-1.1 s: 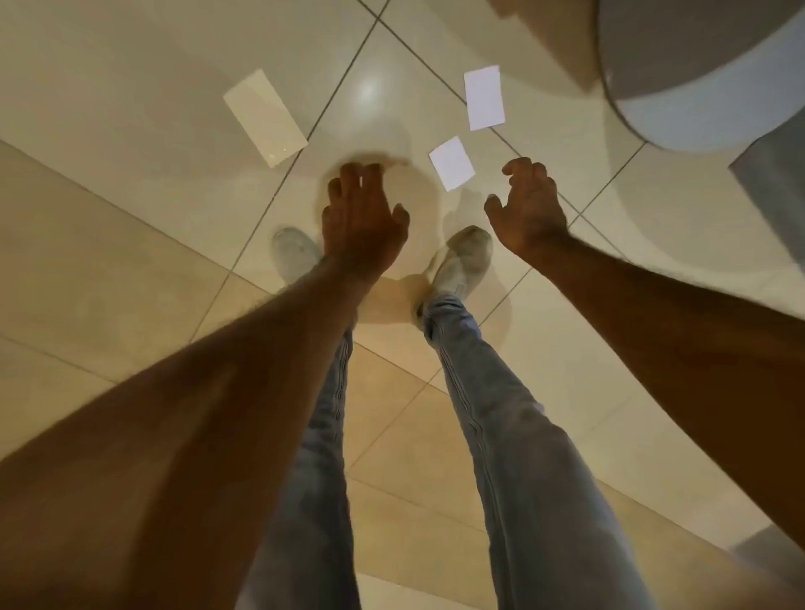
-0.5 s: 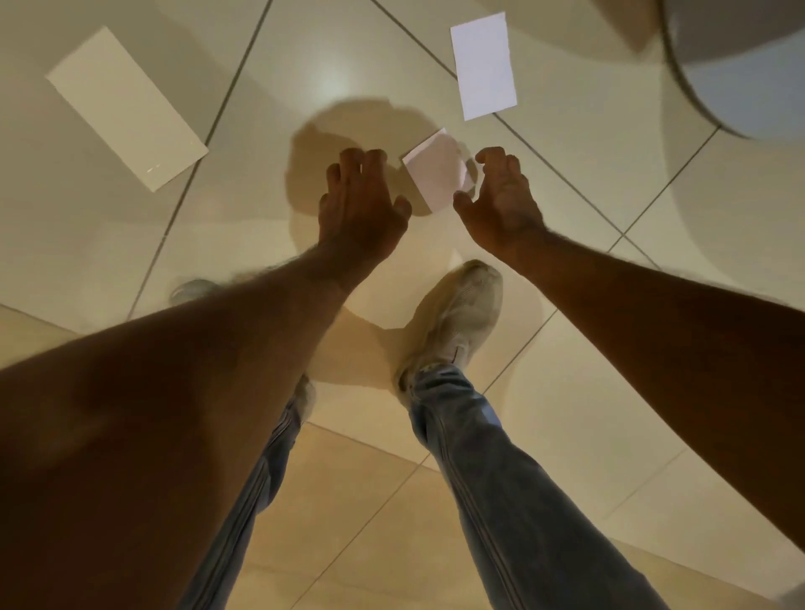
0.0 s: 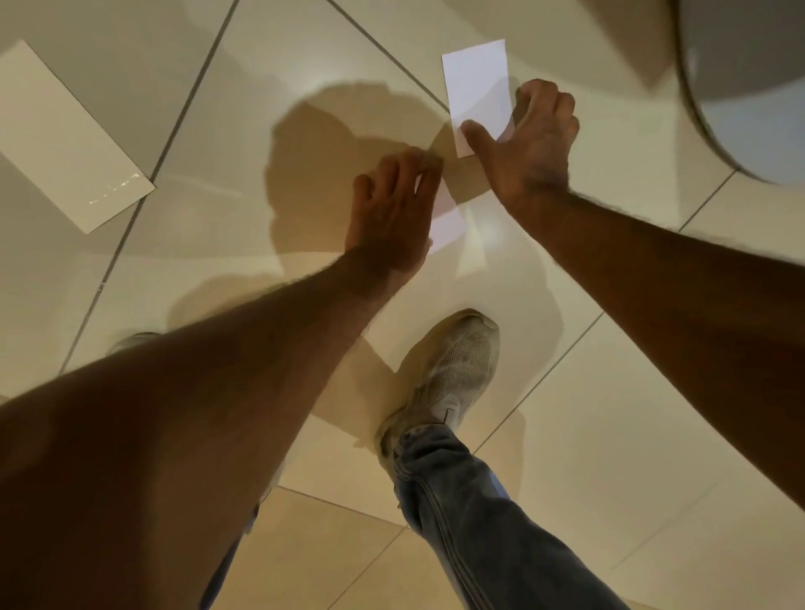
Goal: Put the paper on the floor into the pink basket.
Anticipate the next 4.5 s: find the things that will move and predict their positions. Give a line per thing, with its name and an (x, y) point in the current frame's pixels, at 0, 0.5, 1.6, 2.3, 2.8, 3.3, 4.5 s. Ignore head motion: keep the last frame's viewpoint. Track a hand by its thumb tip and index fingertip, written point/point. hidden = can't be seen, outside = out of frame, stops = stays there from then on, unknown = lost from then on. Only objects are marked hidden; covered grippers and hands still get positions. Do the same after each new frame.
small white paper slip: (443, 220) (444, 210) (97, 239) outside outside outside outside
white paper slip: (478, 96) (475, 96) (98, 204) outside outside outside outside
beige paper sheet: (60, 136) (60, 136) (60, 136) (60, 136) (60, 136) (40, 153) (136, 268)
left hand: (426, 238)/(425, 157) (442, 216)/(437, 192) (148, 242)/(170, 247) outside outside outside outside
right hand: (467, 118)/(522, 95) (464, 124)/(498, 98) (197, 209)/(231, 166) (28, 184)/(80, 139) (50, 211)/(91, 125) (79, 212)/(73, 127) (146, 274)/(169, 224)

